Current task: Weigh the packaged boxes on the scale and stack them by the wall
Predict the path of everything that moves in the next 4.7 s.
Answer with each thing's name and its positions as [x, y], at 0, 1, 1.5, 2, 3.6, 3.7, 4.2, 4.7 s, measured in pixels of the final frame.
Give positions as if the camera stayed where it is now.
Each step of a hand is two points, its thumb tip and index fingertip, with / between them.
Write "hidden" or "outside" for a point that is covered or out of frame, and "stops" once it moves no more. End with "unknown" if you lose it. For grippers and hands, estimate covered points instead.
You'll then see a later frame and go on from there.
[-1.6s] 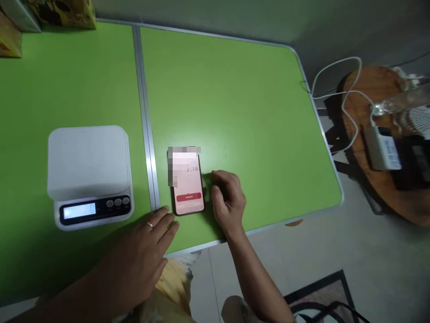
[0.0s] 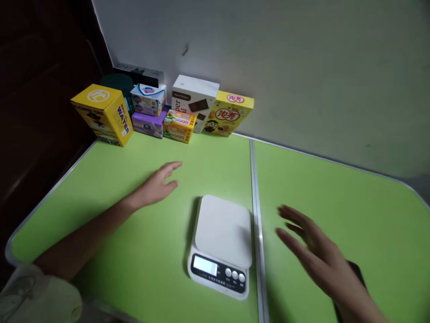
orange laundry soap pack: [179, 126] [199, 156] [248, 203] [247, 229] outside outside outside outside
left hand: [178, 182]/[181, 163] [183, 168]/[179, 144] [237, 223]/[215, 181] [204, 207]/[204, 191] [421, 201]/outside [412, 181]/[427, 157] [387, 171]/[397, 158] [390, 197]/[387, 176]
right hand: [280, 228]/[279, 208] [208, 163]/[202, 151] [299, 260]/[262, 210] [316, 281]/[290, 238] outside outside outside/[419, 173] unknown

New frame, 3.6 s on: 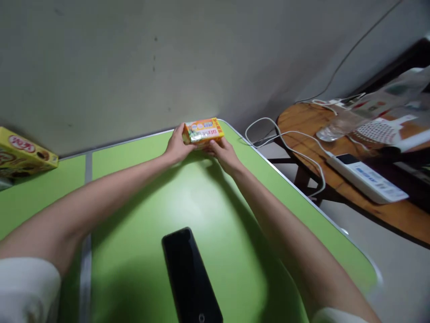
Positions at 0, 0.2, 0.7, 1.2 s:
orange laundry soap pack: [203, 132] [205, 116] [204, 115] [200, 119]
left hand: [194, 148]/[191, 127] [197, 131]/[192, 112] [195, 128]/[190, 118] [185, 154]/[181, 138]
right hand: [205, 140]/[207, 138] [208, 121]/[210, 120] [208, 113]/[208, 120] unknown

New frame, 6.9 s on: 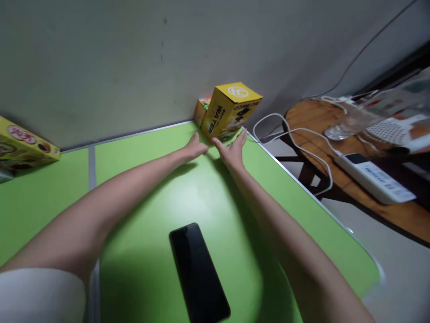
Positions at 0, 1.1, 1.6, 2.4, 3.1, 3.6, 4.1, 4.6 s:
yellow WATER box: [230, 111] hidden [232, 114] [232, 114] [232, 114] [232, 114] [232, 114] [238, 123]
white and blue Safeguard soap box: hidden outside outside outside outside outside [173, 85] [214, 84]
right hand: [208, 140]/[235, 127] outside outside outside/[26, 300] outside [4, 317]/[10, 287] [205, 128]/[207, 118] [238, 115]/[255, 100]

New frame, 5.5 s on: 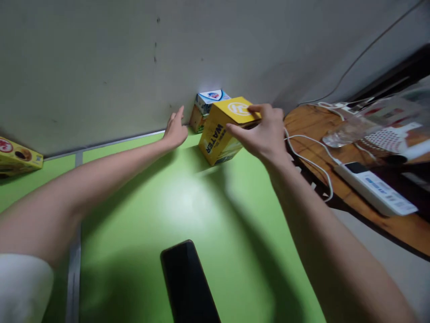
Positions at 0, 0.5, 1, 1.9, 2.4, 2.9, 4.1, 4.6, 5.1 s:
yellow WATER box: [226, 130] [183, 107] [187, 119] [187, 119] [187, 119] [187, 119] [187, 119] [187, 119] [184, 108]
white and yellow Safeguard soap box: outside outside outside outside outside outside outside [133, 255] [247, 88]
left hand: [185, 130]/[185, 107] [187, 127]/[175, 116] [176, 150]/[175, 133] outside outside outside outside [115, 293]/[113, 244] [184, 138]/[170, 119]
right hand: [224, 125]/[242, 110] [175, 107]/[194, 93] [168, 149]/[176, 125] outside outside outside outside [147, 290]/[158, 240] [259, 91]/[260, 90]

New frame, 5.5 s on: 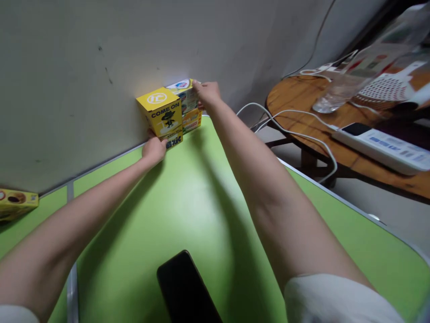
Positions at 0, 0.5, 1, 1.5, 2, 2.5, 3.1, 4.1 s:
white and yellow Safeguard soap box: [181, 89] [188, 95] stops
yellow cream puff snack box: [16, 204] [16, 204] [16, 204] [16, 204] outside outside outside [40, 251]
left hand: [165, 140]/[158, 140] [161, 151]/[149, 141] outside outside outside unknown

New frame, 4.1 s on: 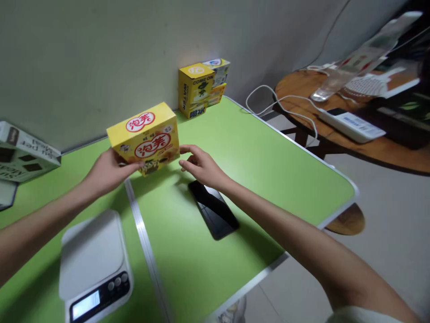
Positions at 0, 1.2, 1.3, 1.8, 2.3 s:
yellow cream puff snack box: [146, 139] [170, 100] stops
white Super Meal box: [26, 153] [26, 153] [26, 153] [26, 153] [37, 151]
right hand: [179, 161]/[174, 150] [192, 153]/[185, 148] [184, 154]/[178, 151] [59, 178]/[57, 158] [25, 165]/[24, 145]

